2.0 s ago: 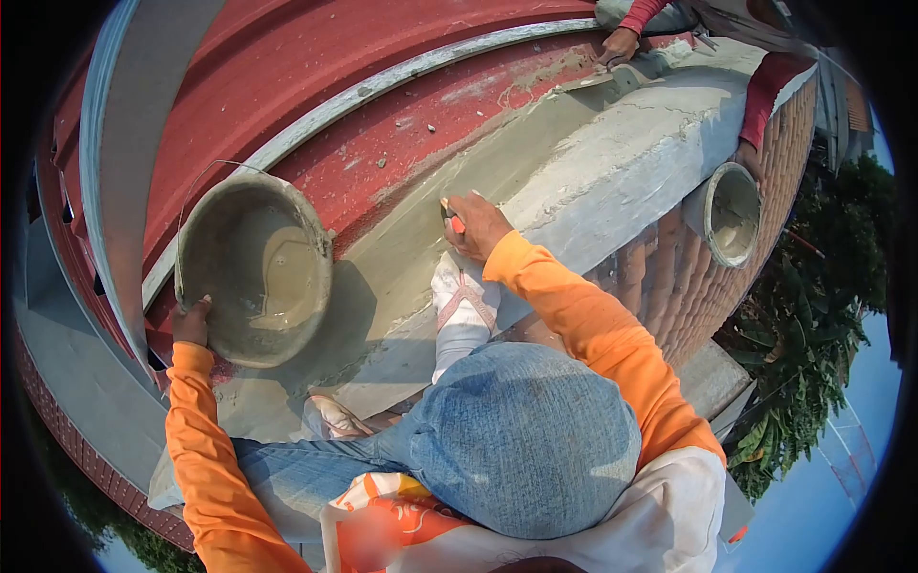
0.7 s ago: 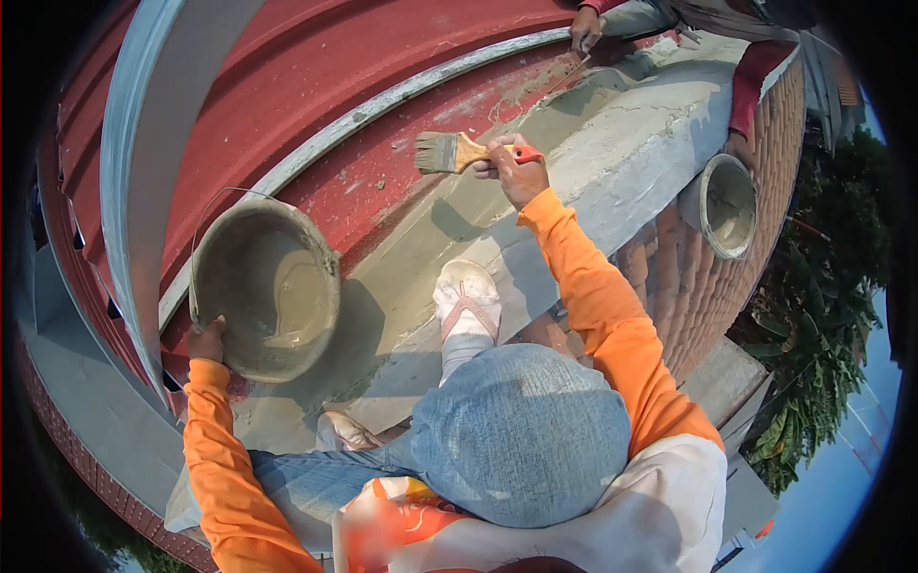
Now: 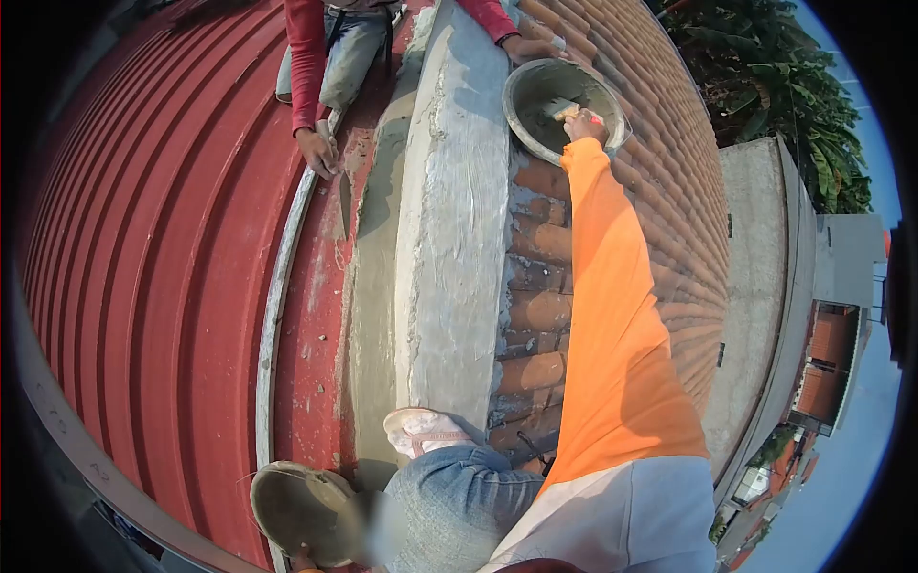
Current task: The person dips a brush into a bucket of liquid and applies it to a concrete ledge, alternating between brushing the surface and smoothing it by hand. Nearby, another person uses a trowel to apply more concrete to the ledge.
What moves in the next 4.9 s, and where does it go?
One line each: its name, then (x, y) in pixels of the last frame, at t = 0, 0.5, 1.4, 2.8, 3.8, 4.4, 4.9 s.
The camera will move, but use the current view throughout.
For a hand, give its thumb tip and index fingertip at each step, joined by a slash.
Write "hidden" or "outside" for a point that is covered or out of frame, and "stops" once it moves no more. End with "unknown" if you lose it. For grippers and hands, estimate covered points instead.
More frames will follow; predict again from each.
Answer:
wooden paintbrush with red handle tip: (571, 113) (560, 117) (551, 111) (557, 101) (326, 354) (325, 349) (318, 365)
right hand: (583, 110)/(579, 113) (563, 113)/(563, 114) (584, 109)/(578, 112) (590, 123)/(580, 119) (337, 356)/(328, 347) (328, 344)/(325, 337) (309, 353)/(312, 354)

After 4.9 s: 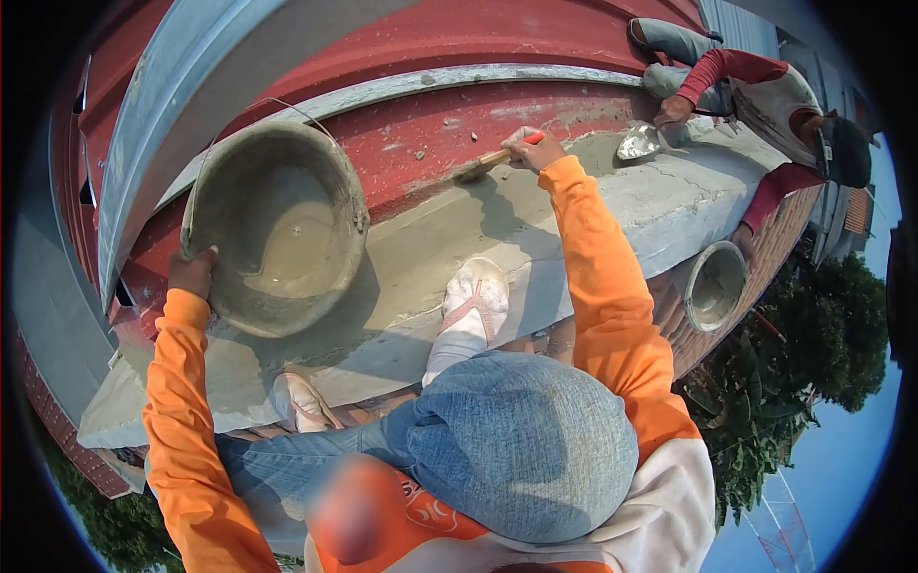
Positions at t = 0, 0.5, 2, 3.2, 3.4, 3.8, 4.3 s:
wooden paintbrush with red handle tip: (495, 158) (459, 190) (481, 169) (460, 183) (526, 190) (470, 219) (495, 196)
right hand: (508, 144)/(508, 147) (477, 179)/(479, 178) (502, 143)/(498, 149) (499, 151)/(490, 159) (550, 167)/(546, 176) (508, 188)/(502, 194) (529, 177)/(524, 179)

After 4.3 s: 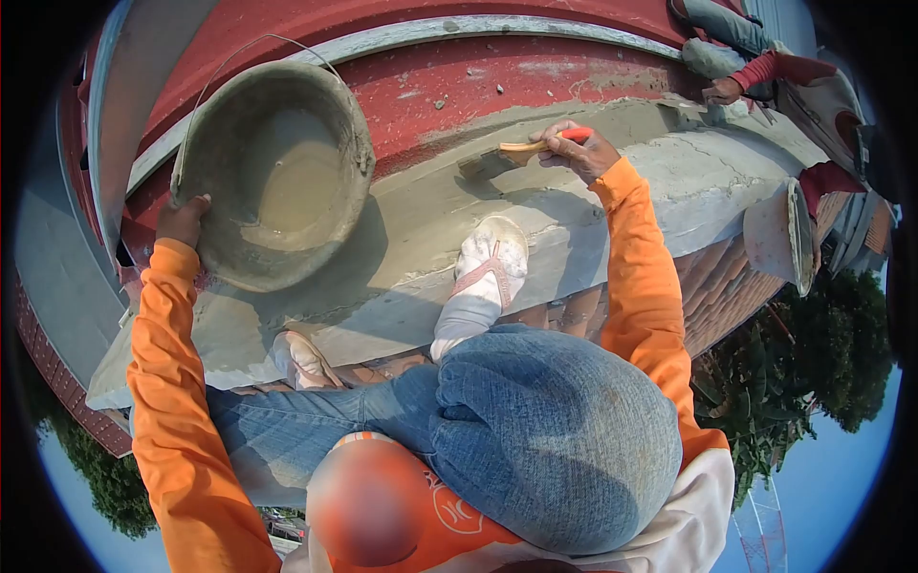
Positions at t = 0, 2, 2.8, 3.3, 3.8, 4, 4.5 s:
wooden paintbrush with red handle tip: (519, 149) (792, 226) (805, 239) (795, 247) (802, 234) (818, 238) (828, 281)
right hand: (559, 131)/(553, 134) (816, 258)/(810, 256) (816, 235)/(815, 241) (791, 235)/(792, 249) (825, 265)/(816, 261) (832, 279)/(825, 270) (851, 297)/(841, 302)

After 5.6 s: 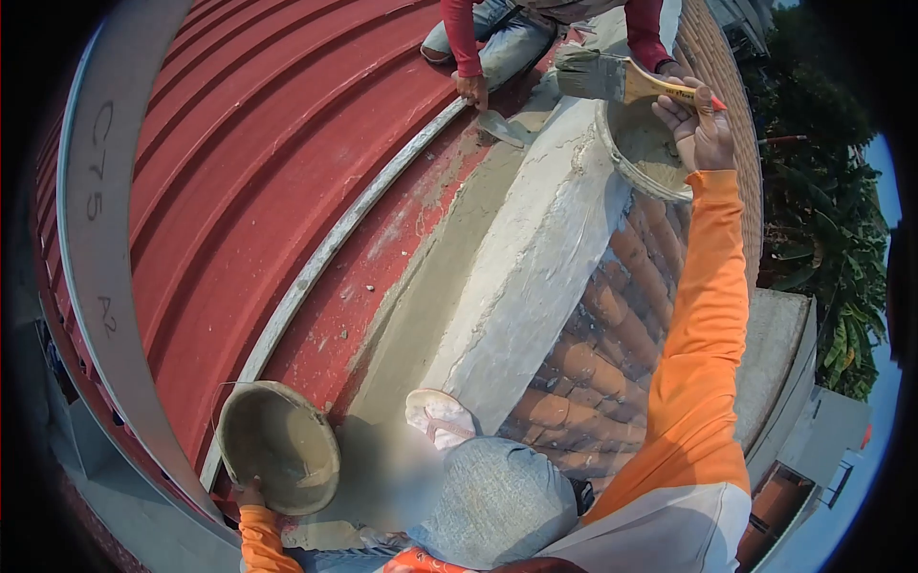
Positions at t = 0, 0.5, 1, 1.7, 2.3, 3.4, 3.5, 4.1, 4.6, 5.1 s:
wooden paintbrush with red handle tip: (635, 82) (376, 379) (375, 409) (400, 357) (283, 404) (355, 411) (340, 397) (347, 453) (362, 379) (393, 333)
right hand: (707, 90)/(685, 82) (380, 372)/(377, 365) (380, 411)/(377, 399) (384, 315)/(398, 323) (266, 372)/(274, 371) (343, 411)/(349, 401) (326, 376)/(336, 371) (334, 439)/(344, 429) (339, 341)/(355, 345) (360, 314)/(377, 305)

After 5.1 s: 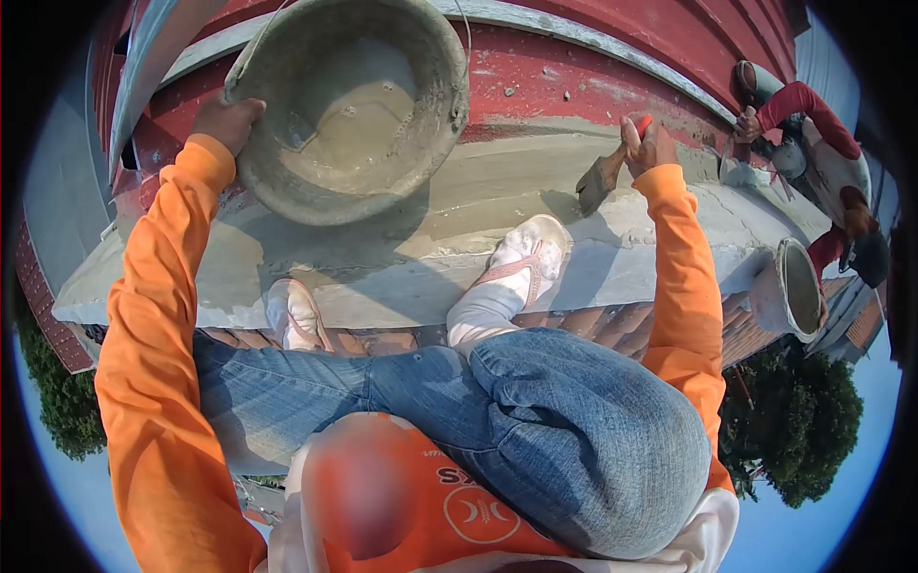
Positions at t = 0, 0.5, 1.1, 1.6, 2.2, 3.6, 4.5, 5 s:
wooden paintbrush with red handle tip: (610, 168) (521, 173) (586, 180) (574, 194) (584, 159) (632, 171) (660, 144) (643, 145)
dark cement-coated bucket with wire handle: (349, 109) (351, 110) (350, 110) (350, 110) (348, 106) (328, 98) (334, 96) (475, 59)
left hand: (259, 102)/(258, 104) (258, 97)/(258, 94) (258, 102)/(255, 100) (258, 99)/(258, 95) (259, 96)/(258, 93) (248, 102)/(252, 95) (259, 98)/(262, 85) (405, 32)/(401, 18)
right hand: (616, 124)/(629, 139) (556, 137)/(553, 152) (603, 150)/(618, 159) (593, 162)/(594, 169) (604, 106)/(618, 121) (637, 168)/(643, 168) (689, 135)/(687, 142) (650, 139)/(657, 141)

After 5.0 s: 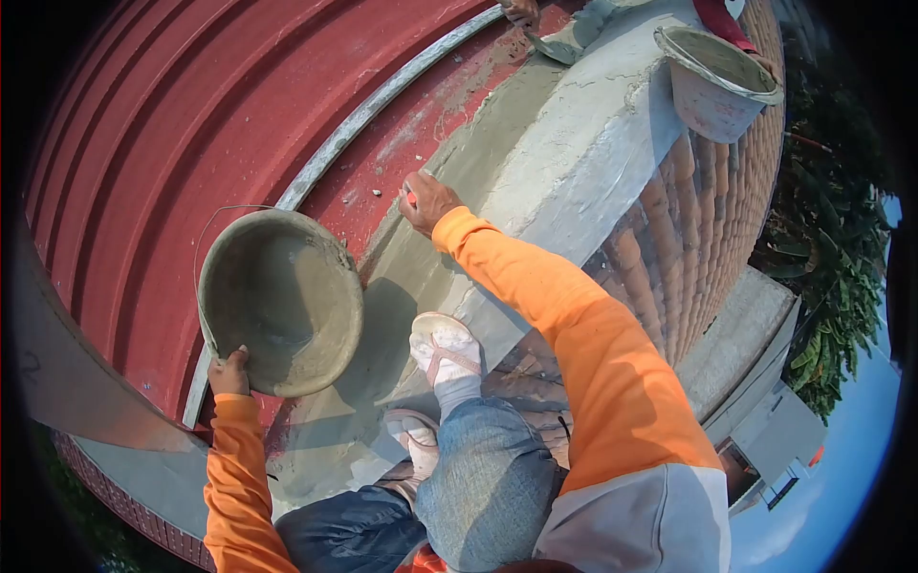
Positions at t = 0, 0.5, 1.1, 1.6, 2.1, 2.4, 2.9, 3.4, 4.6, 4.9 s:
wooden paintbrush with red handle tip: (410, 199) (344, 260) (486, 122) (527, 117) (544, 62) (545, 67) (547, 76) (486, 102) hidden hidden
dark cement-coated bucket with wire handle: (280, 302) (318, 267) (355, 219) (312, 203) (304, 249) (293, 253) stops
left hand: (240, 348)/(235, 335) (261, 304)/(257, 288) (294, 266)/(286, 259) (279, 246)/(269, 238) (289, 293)/(286, 293) (284, 298)/(282, 300) stops
right hand: (408, 188)/(417, 179) (349, 262)/(361, 243) (568, 64)/(545, 87) (538, 80)/(536, 97) (539, 64)/(545, 65) (493, 146)/(489, 144) (536, 61)/(543, 63) (481, 103)/(483, 95) (438, 148)/(439, 142) (468, 72)/(471, 69)

